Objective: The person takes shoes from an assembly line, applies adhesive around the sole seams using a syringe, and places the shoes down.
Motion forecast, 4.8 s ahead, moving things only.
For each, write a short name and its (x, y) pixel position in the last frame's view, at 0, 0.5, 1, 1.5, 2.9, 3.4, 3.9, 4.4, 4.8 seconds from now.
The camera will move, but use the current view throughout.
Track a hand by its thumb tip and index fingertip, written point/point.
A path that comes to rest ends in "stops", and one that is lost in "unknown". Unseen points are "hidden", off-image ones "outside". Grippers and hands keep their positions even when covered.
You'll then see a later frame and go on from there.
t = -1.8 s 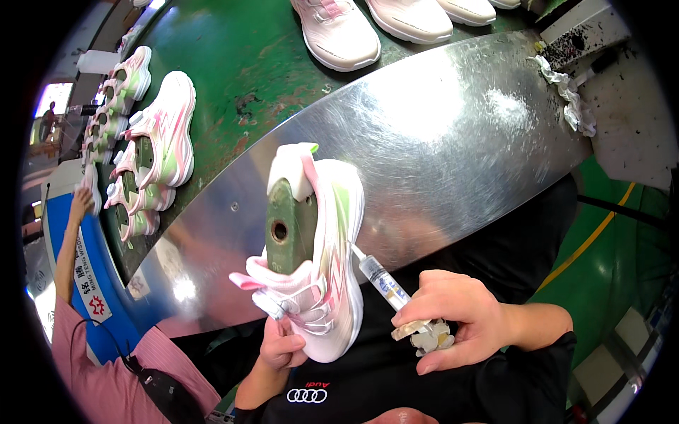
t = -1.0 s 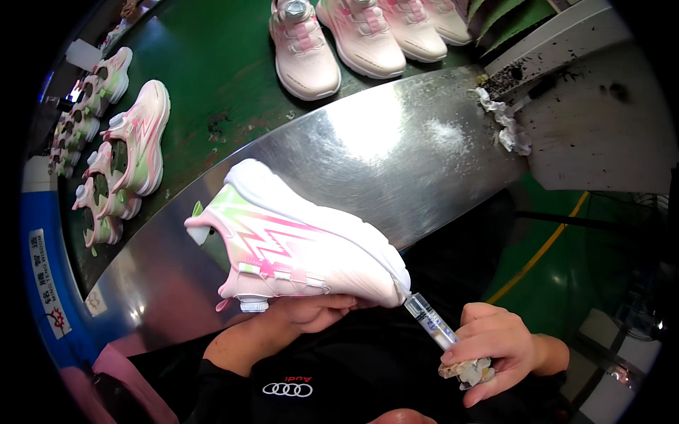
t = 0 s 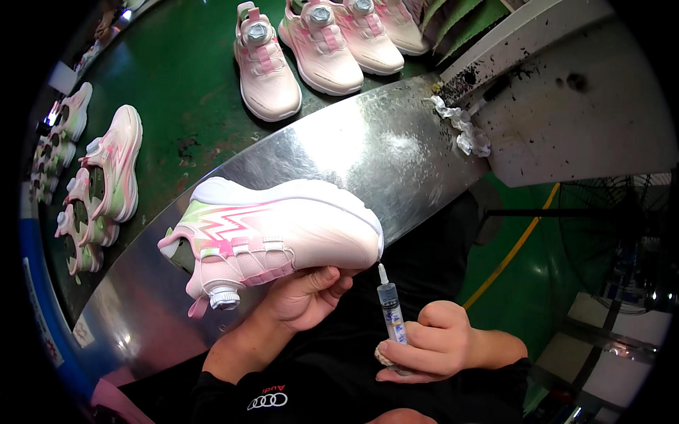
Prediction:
glue syringe: (393, 315) (385, 316) (429, 279) (371, 174) (404, 159) (428, 174) (353, 192) (326, 201) (324, 194)
pink and white sneaker: (278, 238) (276, 228) (272, 237) (211, 190) (273, 70) stops
pink and white sneaker: (117, 162) (117, 162) (117, 162) (117, 162) (234, 183) (247, 194) (252, 232) (257, 236) (247, 233)
left hand: (329, 271)/(337, 230) (321, 269)/(340, 238) (305, 302)/(322, 267) (208, 271)/(212, 224) (175, 247)/(165, 201) (212, 147)/(204, 134) (251, 234)/(228, 171) (267, 247)/(237, 178) (250, 236)/(226, 175)
right hand: (383, 368)/(387, 349) (376, 352)/(379, 345) (395, 334)/(411, 316) (357, 221)/(365, 191) (386, 201)/(397, 170) (418, 207)/(426, 180) (495, 219)/(386, 196) (474, 207)/(359, 203) (447, 202)/(359, 202)

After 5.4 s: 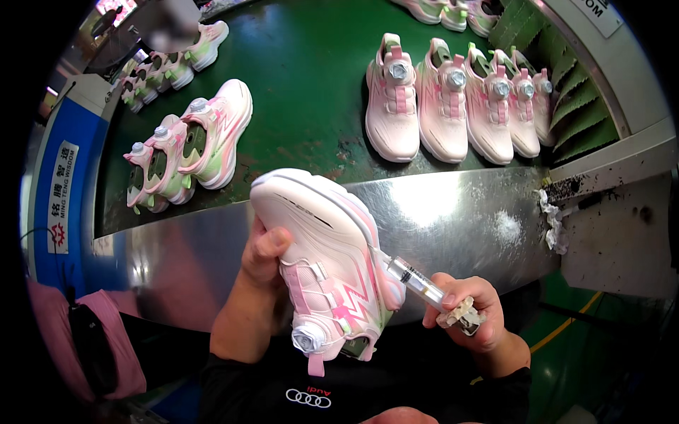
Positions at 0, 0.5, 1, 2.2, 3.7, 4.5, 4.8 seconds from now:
glue syringe: (421, 286) (414, 317) (414, 328) (387, 320) (467, 379) (446, 366) (443, 363)
pink and white sneaker: (327, 260) (322, 254) (316, 249) (291, 291) (360, 286) (371, 262) (368, 257)
left hand: (284, 240)/(320, 195) (263, 207)/(305, 186) (260, 187)/(302, 173) (228, 312)/(237, 291) (402, 344)/(420, 298) (413, 316)/(437, 292) (410, 311)/(435, 293)
right hand: (492, 342)/(442, 301) (465, 376)/(429, 340) (453, 384)/(427, 350) (397, 377)/(394, 342) outside/(464, 410) (424, 402)/(433, 393) (420, 395)/(428, 388)

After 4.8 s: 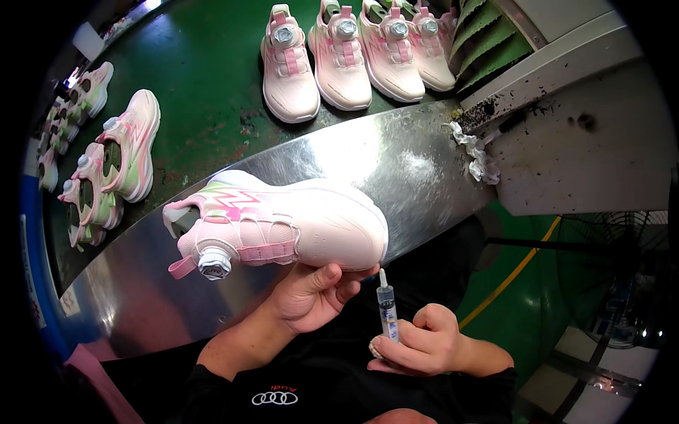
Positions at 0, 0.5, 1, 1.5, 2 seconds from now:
glue syringe: (388, 314) (390, 211) (382, 191) (383, 190) (413, 198)
pink and white sneaker: (281, 225) (236, 275) (242, 74) stops
pink and white sneaker: (133, 145) (133, 145) (133, 145) (130, 140) (198, 225)
left hand: (329, 265)/(352, 242) (230, 358)/(247, 308) (226, 173)/(232, 163) (131, 162)/(109, 145) (207, 308)/(157, 259)
right hand: (377, 353)/(380, 343) (373, 259)/(383, 226) (363, 237)/(376, 209) (363, 239)/(376, 210) (392, 243)/(406, 212)

